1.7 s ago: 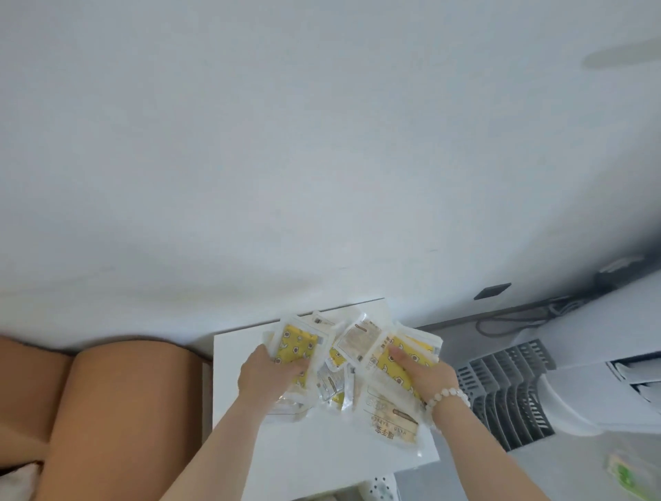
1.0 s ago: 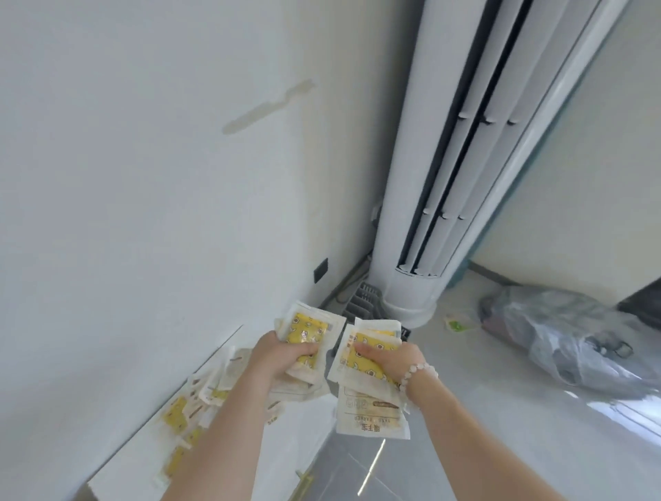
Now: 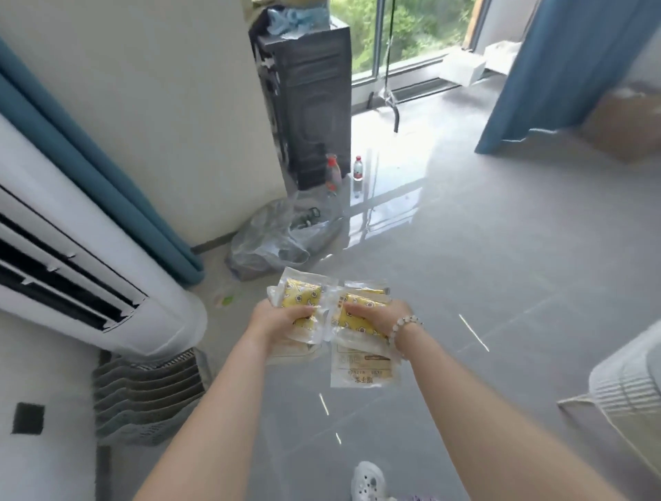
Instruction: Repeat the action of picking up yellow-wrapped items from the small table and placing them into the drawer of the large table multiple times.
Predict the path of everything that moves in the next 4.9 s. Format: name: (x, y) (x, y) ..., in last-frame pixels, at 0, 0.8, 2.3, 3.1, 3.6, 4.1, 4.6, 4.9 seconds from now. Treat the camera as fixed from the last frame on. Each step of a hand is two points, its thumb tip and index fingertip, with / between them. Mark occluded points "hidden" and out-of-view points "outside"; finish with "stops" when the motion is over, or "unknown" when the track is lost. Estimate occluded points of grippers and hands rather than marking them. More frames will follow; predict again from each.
bunch of yellow snack packets: (299, 312) (528, 307) outside outside outside outside outside outside
bunch of yellow snack packets: (364, 331) (575, 366) outside outside outside outside outside outside
left hand: (314, 311)/(308, 305) (550, 315)/(525, 303) outside outside outside outside outside outside
right hand: (343, 306)/(356, 309) (580, 327)/(582, 350) outside outside outside outside outside outside

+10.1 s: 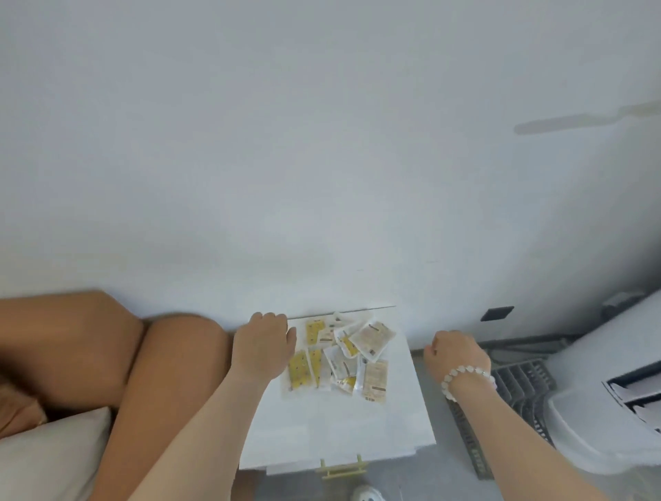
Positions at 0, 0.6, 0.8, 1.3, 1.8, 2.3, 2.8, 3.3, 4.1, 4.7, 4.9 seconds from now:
bunch of yellow and white packets: (303, 370) (303, 370) (303, 370) (303, 368) (303, 370) (302, 373) (308, 384) (319, 389) (398, 358) outside outside
bunch of yellow and white packets: (374, 356) (374, 356) (374, 356) (386, 356) (392, 361) (395, 369) (402, 379) (408, 412) (459, 398) outside outside
left hand: (291, 346)/(282, 347) (320, 376)/(297, 349) (335, 384)/(307, 343) (317, 379)/(311, 346) (313, 382)/(312, 348) (307, 386)/(310, 352) (301, 394)/(306, 367) (327, 395)/(332, 379) (401, 364)/(411, 355) outside outside
right hand: (432, 335)/(435, 345) (363, 387)/(372, 326) (353, 396)/(360, 333) (361, 389)/(370, 343) (380, 389)/(376, 357) (388, 384)/(384, 364) (401, 389)/(400, 362) (406, 407)/(407, 401) (457, 392)/(459, 393) outside outside

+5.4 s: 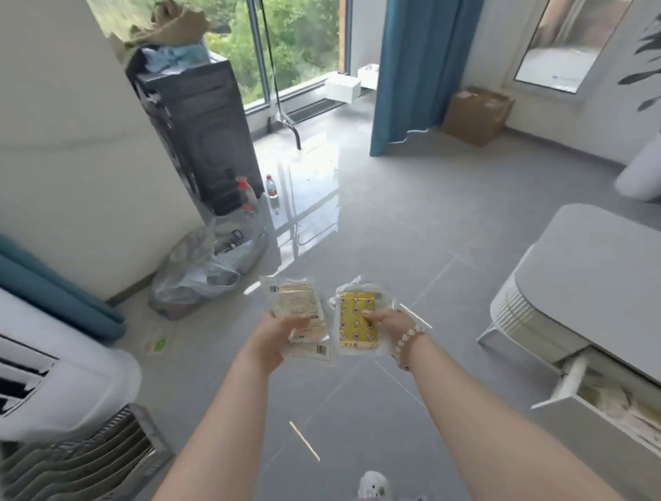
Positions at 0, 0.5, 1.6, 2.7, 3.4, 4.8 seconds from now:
bunch of yellow and white packets: (302, 317) (434, 297) (653, 309) outside outside hidden
bunch of yellow and white packets: (360, 318) (483, 321) outside outside outside hidden
left hand: (311, 323)/(308, 309) (445, 306)/(442, 291) (658, 317)/(660, 315) outside outside outside
right hand: (353, 314)/(357, 313) (485, 313)/(473, 316) outside outside outside outside

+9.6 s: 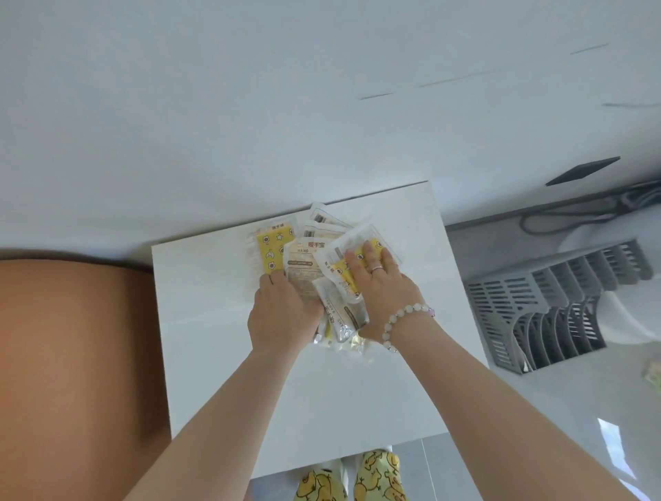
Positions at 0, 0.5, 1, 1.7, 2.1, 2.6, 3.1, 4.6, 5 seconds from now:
bunch of crinkled yellow packets: (308, 279) (318, 274) (303, 308) (350, 335) (341, 355) (479, 427) hidden hidden hidden
stack of white-edged yellow packets: (353, 271) (365, 287) (377, 299) (394, 295) (433, 338) outside hidden hidden hidden
left hand: (315, 296)/(285, 278) (317, 286)/(281, 264) (293, 301)/(273, 295) (376, 350)/(350, 320) (347, 362)/(327, 334) (555, 500)/(537, 388) unknown
right hand: (354, 322)/(349, 243) (376, 306)/(359, 261) (393, 322)/(386, 275) (385, 319)/(388, 295) (425, 361)/(416, 350) outside unknown

